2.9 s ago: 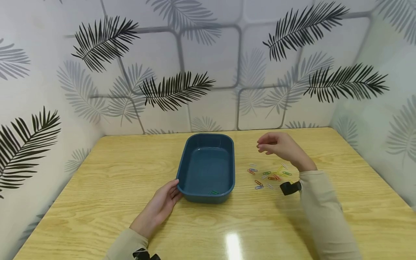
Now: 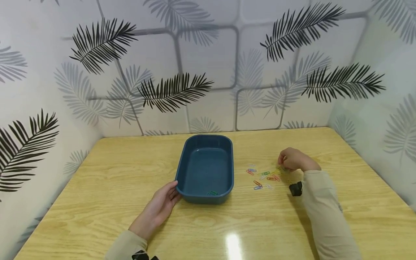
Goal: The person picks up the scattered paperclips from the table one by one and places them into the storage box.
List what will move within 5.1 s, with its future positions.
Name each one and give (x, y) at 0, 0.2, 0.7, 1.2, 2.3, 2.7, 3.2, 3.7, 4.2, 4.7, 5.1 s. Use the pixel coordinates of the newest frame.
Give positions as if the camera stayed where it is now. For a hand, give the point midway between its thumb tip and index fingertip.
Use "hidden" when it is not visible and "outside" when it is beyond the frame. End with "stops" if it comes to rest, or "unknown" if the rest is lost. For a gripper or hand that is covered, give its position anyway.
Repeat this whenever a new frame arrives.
green paperclip: hidden hidden hidden (274, 164) (260, 160) (247, 159) (234, 169) (226, 175) (224, 179) (219, 192) (219, 192)
right hand: (276, 162) (273, 160) (272, 160) (268, 160) (257, 156) (245, 156) (232, 164) (224, 167) (220, 170) (221, 171) (224, 167)

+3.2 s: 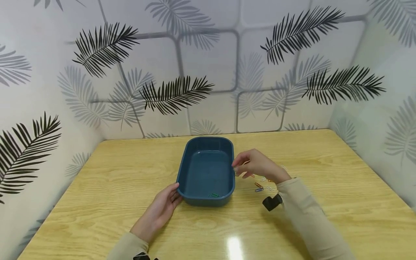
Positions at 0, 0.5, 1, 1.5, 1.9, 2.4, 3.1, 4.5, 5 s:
green paperclip: (235, 170) (227, 177) (225, 181) (221, 194) stops
white paperclip: hidden (285, 169) (285, 169) (285, 169) (285, 169) (285, 169) (285, 169) (284, 169) (269, 159)
right hand: (233, 166) (225, 169) (222, 172) (222, 173) (225, 169) (248, 154) (277, 157) (278, 165) (265, 158)

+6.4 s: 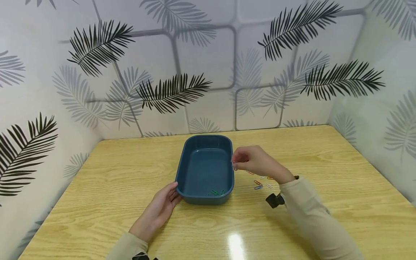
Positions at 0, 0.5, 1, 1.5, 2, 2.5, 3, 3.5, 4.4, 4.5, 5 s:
white paperclip: (234, 166) (224, 174) (222, 178) (222, 178) (210, 191) stops
right hand: (232, 162) (224, 170) (222, 172) (221, 173) (221, 173) (226, 170) (247, 153) (258, 150) (273, 167) (274, 167) (275, 169)

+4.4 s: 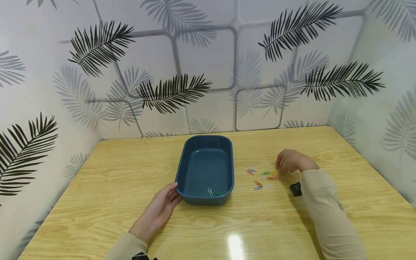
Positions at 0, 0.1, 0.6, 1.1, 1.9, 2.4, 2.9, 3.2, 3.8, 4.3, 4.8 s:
yellow paperclip: (278, 172) (278, 172) (277, 170) (277, 169) (271, 162) (262, 162) (252, 161) (248, 164) (242, 168) (235, 171) (231, 172)
right hand: (273, 167) (274, 168) (276, 170) (275, 166) (267, 159) (258, 159) (251, 159) (247, 161) (241, 164) (236, 167) (232, 170)

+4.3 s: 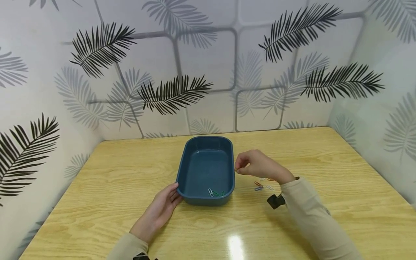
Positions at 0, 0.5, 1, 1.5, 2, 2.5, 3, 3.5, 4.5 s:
yellow paperclip: (236, 172) (232, 173) (226, 177) (221, 180) (222, 177) hidden hidden hidden hidden
right hand: (236, 168) (232, 170) (226, 174) (222, 176) (222, 176) (222, 174) (231, 163) (249, 152) (260, 167)

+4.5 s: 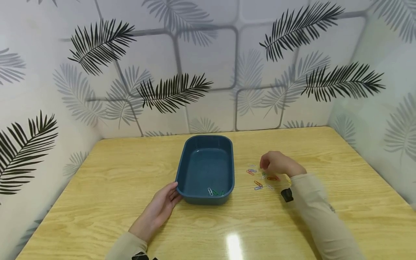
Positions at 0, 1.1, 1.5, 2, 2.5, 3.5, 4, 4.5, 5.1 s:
green paperclip: (265, 173) (265, 174) (264, 174) (263, 170) (262, 169) (254, 164) (248, 163) (243, 163) (236, 169)
right hand: (259, 166) (261, 170) (260, 170) (260, 165) (259, 165) (251, 159) (246, 159) (242, 160) (235, 164)

